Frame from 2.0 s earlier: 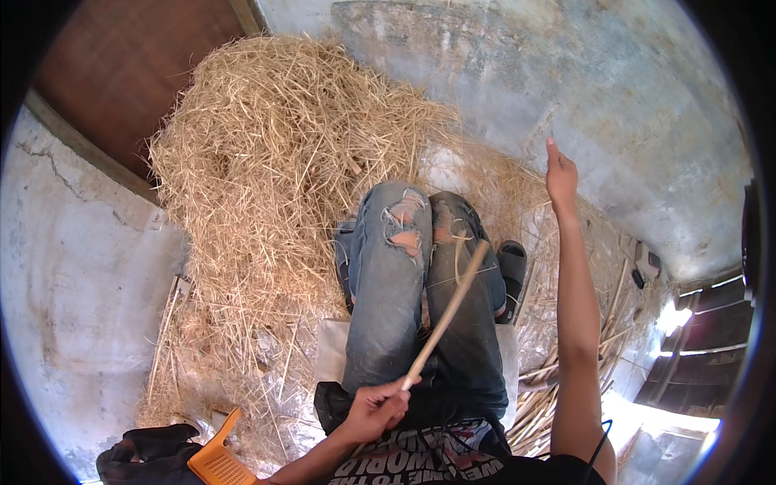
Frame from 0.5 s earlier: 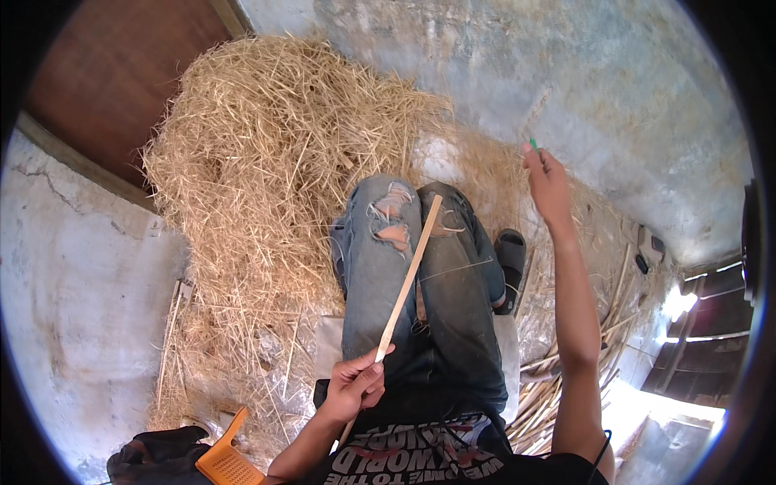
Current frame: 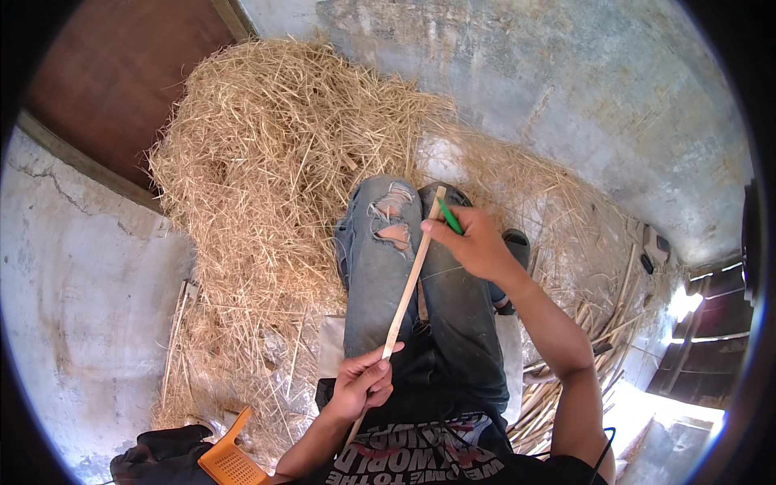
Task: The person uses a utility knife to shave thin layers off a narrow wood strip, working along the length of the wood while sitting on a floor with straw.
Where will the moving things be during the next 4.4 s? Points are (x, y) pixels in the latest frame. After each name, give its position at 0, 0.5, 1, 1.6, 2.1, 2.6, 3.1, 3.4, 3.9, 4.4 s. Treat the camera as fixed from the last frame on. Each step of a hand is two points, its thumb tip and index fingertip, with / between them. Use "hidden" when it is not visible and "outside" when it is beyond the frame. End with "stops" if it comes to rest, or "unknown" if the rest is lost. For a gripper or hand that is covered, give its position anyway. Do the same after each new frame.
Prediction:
narrow wood strip: (395, 325) (387, 310) (402, 332) (389, 322) (395, 336) (392, 332) (388, 324) (413, 338) (395, 333) (385, 322)
green utility knife: (451, 219) (415, 285) (469, 205) (420, 289) (424, 286) (429, 283) (421, 295) (510, 169) (472, 211) (422, 283)
left hand: (383, 363)/(401, 345) (380, 348)/(390, 319) (390, 375)/(396, 342) (382, 360)/(386, 329) (387, 375)/(391, 344) (389, 371)/(387, 340) (385, 366)/(382, 336) (391, 383)/(387, 354) (387, 372)/(383, 343) (382, 366)/(376, 337)
right hand: (426, 226)/(430, 233) (398, 299)/(423, 295) (449, 205)/(470, 222) (406, 289)/(437, 293) (477, 199)/(476, 210) (419, 288)/(442, 283) (409, 311)/(431, 300) (490, 176)/(494, 185) (451, 211)/(454, 216) (404, 296)/(433, 293)

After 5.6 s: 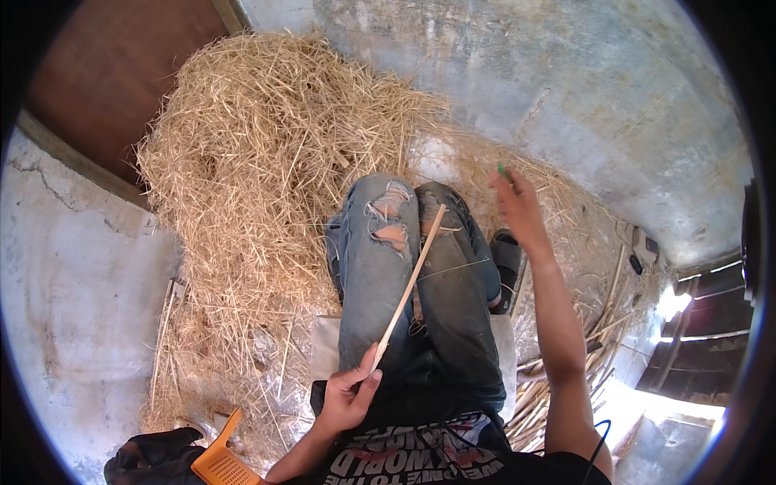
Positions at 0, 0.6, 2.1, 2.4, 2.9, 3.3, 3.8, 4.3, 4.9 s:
narrow wood strip: (388, 335) (389, 329) (392, 305) (387, 308) (392, 311) (393, 308) (395, 305) stops
green utility knife: (508, 177) (444, 244) (426, 314) (420, 291) (418, 286) (424, 266) (418, 286) (431, 266) (435, 282)
left hand: (376, 377)/(374, 347) (381, 372)/(380, 341) (380, 341)/(388, 311) stops
right hand: (493, 174)/(492, 190) (417, 251)/(425, 254) (401, 321)/(412, 316) (418, 298)/(426, 298) (417, 282)/(437, 288) (416, 283)/(432, 289) (408, 302)/(421, 308) (421, 279)/(436, 285) (414, 295)/(424, 294)

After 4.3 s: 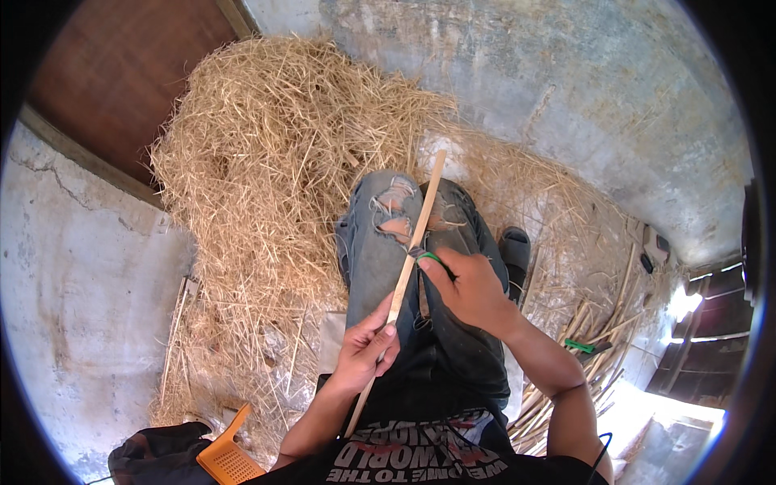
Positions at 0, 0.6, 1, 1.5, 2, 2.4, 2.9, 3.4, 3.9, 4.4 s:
narrow wood strip: (398, 297) (393, 295) (395, 296) (401, 292) (442, 310) (508, 320) (448, 175) (437, 193) (449, 168) (439, 166)
green utility knife: (432, 259) (436, 275) (423, 287) (441, 260) (521, 199) (622, 215) (505, 72) (495, 135) (501, 108) (468, 159)
left hand: (392, 327)/(394, 292) (393, 326)/(389, 289) (400, 328)/(390, 292) (397, 333)/(393, 297) (413, 314)/(443, 289) (424, 142)/(416, 132) (464, 134)/(477, 118) (455, 171)/(456, 150) (448, 177)/(453, 154) (440, 170)/(446, 148)
right hand: (421, 272)/(437, 279) (414, 288)/(425, 287) (405, 297)/(411, 290) (415, 270)/(423, 263) (497, 201)/(496, 215) (597, 208)/(590, 226) (482, 61)/(475, 82) (472, 134)/(471, 143) (502, 103)/(502, 126) (457, 163)/(482, 173)

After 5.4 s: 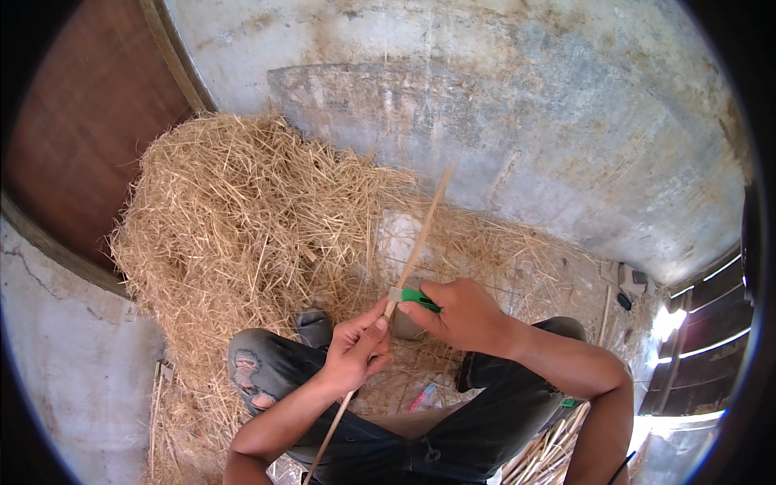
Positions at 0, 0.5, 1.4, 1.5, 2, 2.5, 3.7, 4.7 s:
green utility knife: (420, 298) (523, 190) (598, 299) (636, 358) (670, 355) (603, 302) (544, 257) (630, 306)
left hand: (381, 322)/(396, 296) (381, 343)/(398, 314) (386, 331)/(402, 306) (391, 329)/(407, 305) (389, 326)/(405, 303) stops
right hand: (409, 308)/(434, 305) (522, 195)/(521, 220) (644, 246)/(608, 303) (701, 331)/(649, 380) (702, 391)/(666, 399) (656, 281)/(620, 316) (492, 277)/(530, 265) (635, 413)/(634, 357)

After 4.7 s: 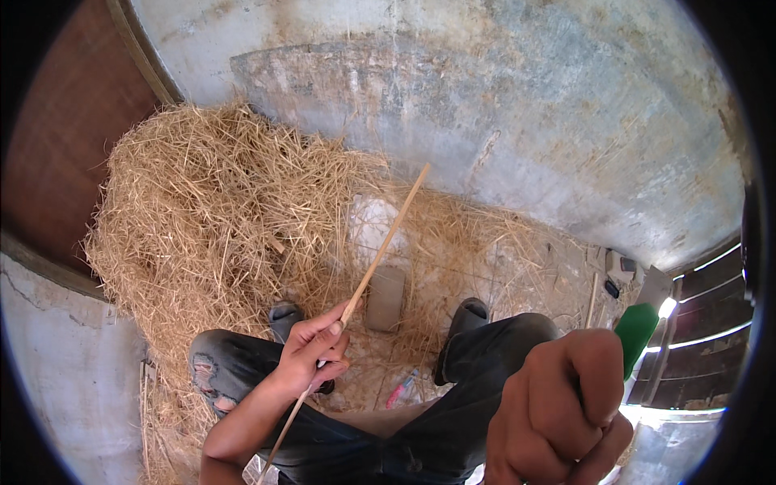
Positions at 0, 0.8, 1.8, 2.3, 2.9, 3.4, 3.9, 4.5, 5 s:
narrow wood strip: (346, 316) (344, 316) (335, 314) (337, 316) (344, 320) (363, 323) (356, 323) stops
green utility knife: (621, 352) (617, 361) (477, 287) (490, 282) (464, 279) (453, 247) (406, 289) (403, 287) (391, 306)
left hand: (337, 328)/(357, 300) (336, 326)/(358, 301) (326, 323)/(349, 296) (328, 326)/(351, 299) (334, 332)/(359, 306) (341, 341)/(372, 318) (340, 341)/(369, 318) (338, 339)/(368, 317) (334, 335)/(363, 309)
right hand: outside/(613, 423) outside/(594, 439) (424, 306)/(477, 276) (423, 301)/(481, 280) (415, 289)/(446, 280) (439, 252)/(448, 261) (407, 283)/(421, 287) (399, 290)/(410, 292) (384, 317)/(393, 321)

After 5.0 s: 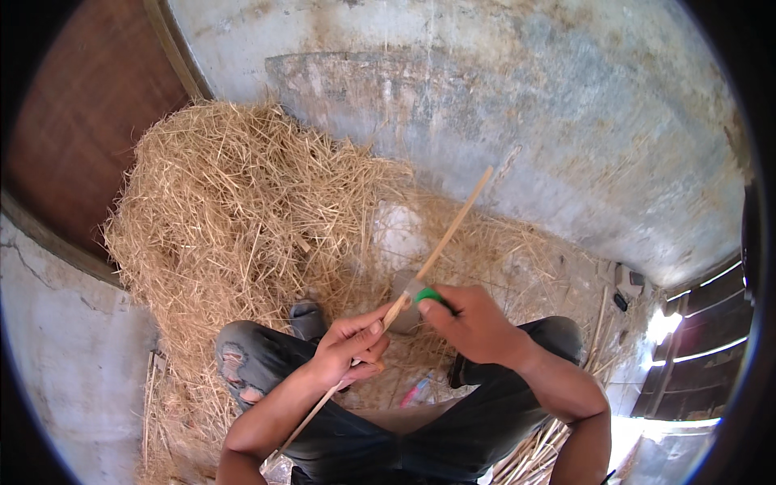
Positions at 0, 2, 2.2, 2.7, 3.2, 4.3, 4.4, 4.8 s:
narrow wood strip: (392, 314) (421, 329) (425, 328) (425, 333) (430, 332) (425, 338) (426, 338) (420, 332)
green utility knife: (430, 297) (486, 284) (488, 285) (490, 286) (491, 287) (483, 292) (484, 294) (473, 294)
left hand: (377, 322)/(402, 301) (305, 477)/(458, 479) outside outside unknown
right hand: (425, 306)/(430, 312) (452, 279)/(455, 285) (454, 281)/(457, 286) (457, 283)/(458, 287) (460, 285)/(461, 289) (451, 292)/(454, 297) (450, 293)/(453, 296) (440, 297)/(443, 301)

